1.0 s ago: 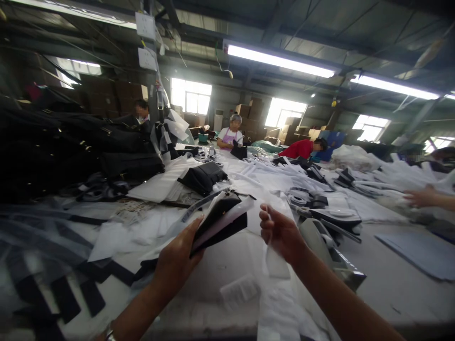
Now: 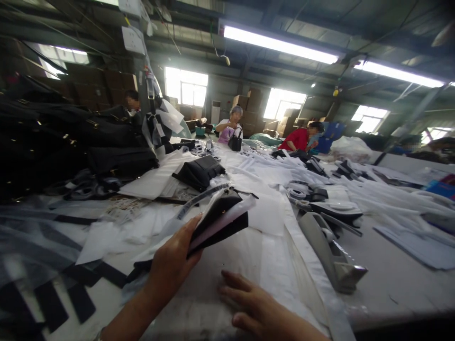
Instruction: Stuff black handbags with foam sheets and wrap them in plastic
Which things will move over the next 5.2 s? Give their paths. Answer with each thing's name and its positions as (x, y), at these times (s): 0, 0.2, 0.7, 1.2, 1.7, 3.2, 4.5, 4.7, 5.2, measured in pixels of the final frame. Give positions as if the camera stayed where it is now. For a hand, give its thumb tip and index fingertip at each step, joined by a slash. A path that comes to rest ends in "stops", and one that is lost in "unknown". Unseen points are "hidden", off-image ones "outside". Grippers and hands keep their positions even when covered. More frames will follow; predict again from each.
black handbag with foam sheets: (212, 224) (211, 221) (210, 242) (211, 246) (214, 256) (214, 259) (216, 257) stops
translucent white wrapping strip: (245, 270) (239, 293) (240, 309) (242, 297) (244, 224) (250, 241) (248, 282) (248, 280) (246, 275)
left hand: (195, 244)/(199, 215) (196, 243)/(197, 215) (206, 260)/(226, 243) (214, 263)/(230, 251) (224, 284)/(238, 274) (222, 286)/(238, 275) (234, 293)/(247, 276) (236, 294)/(247, 274) (236, 292)/(246, 272)
right hand: (231, 317)/(221, 284) (236, 275)/(228, 261) (235, 311)/(228, 272) (244, 314)/(233, 281) (240, 220)/(240, 222) (265, 247)/(261, 210) (269, 335)/(253, 321) outside outside

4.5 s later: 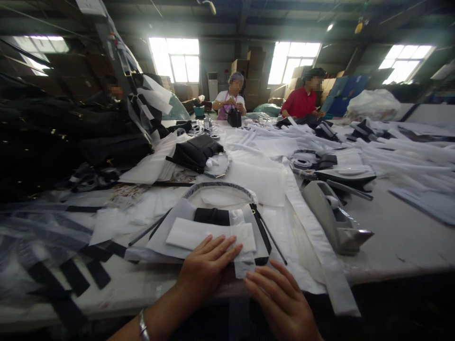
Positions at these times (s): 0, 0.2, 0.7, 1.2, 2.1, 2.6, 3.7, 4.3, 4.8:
translucent white wrapping strip: (243, 252) (243, 250) (242, 246) (241, 243) (244, 298) (248, 305) (238, 245) (238, 237) (239, 236)
right hand: (261, 295)/(245, 285) (263, 323)/(242, 302) (258, 328)/(241, 314) outside/(242, 330) outside outside (251, 304)/(232, 290) (244, 232)/(232, 229) (238, 229)/(242, 233)

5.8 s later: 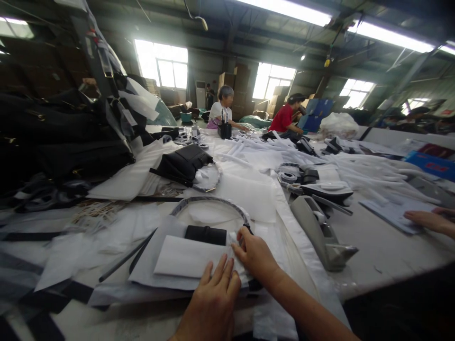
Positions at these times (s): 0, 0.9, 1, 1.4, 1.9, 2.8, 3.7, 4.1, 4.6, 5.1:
piece of clear tape: hidden hidden (336, 233) (348, 242) (358, 273) (343, 278) (233, 258) (234, 258) (233, 254) (233, 248)
left hand: (225, 308)/(239, 276) (217, 303)/(239, 267) (217, 302)/(239, 267) (216, 302)/(237, 267) (217, 300)/(238, 267) (220, 304)/(239, 269) (234, 285)/(237, 270) (232, 282)/(236, 269) (230, 276)/(237, 267) (227, 277)/(235, 267)
right hand: (235, 245)/(236, 241) (349, 227)/(344, 238) (340, 225)/(333, 234) (354, 230)/(350, 230) (372, 264)/(362, 261) (385, 291)/(346, 276) (228, 254)/(236, 243) (227, 254)/(237, 240) (228, 256)/(234, 243) (230, 246)/(235, 238)

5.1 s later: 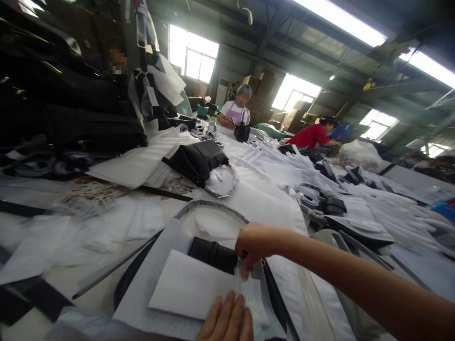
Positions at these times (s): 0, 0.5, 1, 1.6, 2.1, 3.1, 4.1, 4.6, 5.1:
black handbag with foam sheets: (204, 282) (203, 281) (205, 283) (205, 281) (205, 280) (202, 288) (217, 267) (220, 257) (221, 260)
translucent white wrapping strip: (251, 294) (248, 289) (250, 286) (250, 288) (249, 290) (247, 299) (255, 270) (253, 253) (257, 257)
piece of clear tape: (245, 280) (242, 274) (246, 269) (244, 271) (241, 272) hidden hidden hidden hidden
left hand: (242, 333)/(249, 313) (247, 320)/(249, 310) (242, 326)/(246, 312) (240, 329)/(248, 311) (239, 337)/(248, 308) (145, 331)/(187, 285) (156, 303)/(193, 278) (167, 310)/(183, 279) (163, 305)/(188, 274)
right hand: (242, 278)/(247, 265) (239, 266)/(241, 254) (238, 243)/(236, 245) (237, 262)/(243, 265) (238, 280)/(241, 266) (271, 325)/(243, 301) outside/(201, 319) outside (276, 340)/(274, 340)

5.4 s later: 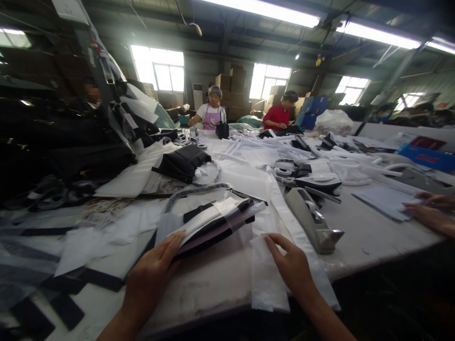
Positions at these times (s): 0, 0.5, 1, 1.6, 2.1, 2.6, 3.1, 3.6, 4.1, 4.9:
black handbag with foam sheets: (208, 222) (205, 219) (203, 219) (200, 211) (198, 215) (205, 225) (201, 252) (196, 250) (197, 251) (210, 241)
translucent white wrapping strip: (232, 212) (228, 207) (227, 206) (216, 194) (216, 199) (229, 214) (237, 247) (233, 244) (229, 241) (243, 244)
translucent white wrapping strip: (263, 267) (218, 280) (216, 277) (193, 280) (199, 278) (192, 289) (199, 224) (201, 215) (187, 209) (168, 255)
left hand: (171, 256)/(183, 233) (169, 254)/(178, 230) (168, 251)/(176, 228) (165, 246)/(164, 224) (159, 252)/(162, 230) (160, 259)/(176, 238) (172, 285)/(192, 269) (178, 285)/(192, 270) (181, 285)/(195, 271) (188, 299)/(202, 279)
right hand: (267, 238)/(263, 237) (213, 296)/(203, 296) (260, 236)/(256, 228) (212, 246)/(208, 254) (202, 224)/(202, 220) (208, 251)/(205, 241) (207, 222)/(204, 228) (198, 211)/(200, 206) (188, 197)/(190, 200) (167, 274)/(163, 280)

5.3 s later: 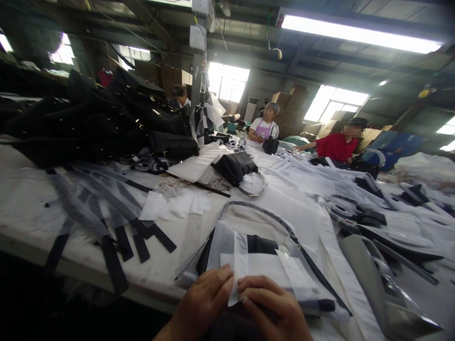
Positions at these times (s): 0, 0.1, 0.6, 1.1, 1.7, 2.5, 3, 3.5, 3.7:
black handbag with foam sheets: (257, 265) (257, 265) (255, 265) (249, 256) (250, 256) (251, 259) (252, 260) (250, 258) (255, 263)
translucent white wrapping strip: (239, 269) (239, 270) (239, 285) (235, 264) (236, 261) (237, 266) (237, 267) (236, 275) (236, 285)
left hand: (230, 293)/(236, 280) (228, 293)/(235, 280) (226, 291)/(239, 277) (225, 283)/(237, 274) (227, 289)/(238, 280) stops
right hand: (246, 301)/(238, 304) (245, 306)/(237, 308) (242, 236)/(238, 235) (223, 235)/(226, 235) (232, 230)/(227, 233) (226, 232)/(225, 237) (231, 225)/(225, 223) (256, 263)/(247, 249) outside/(235, 332)

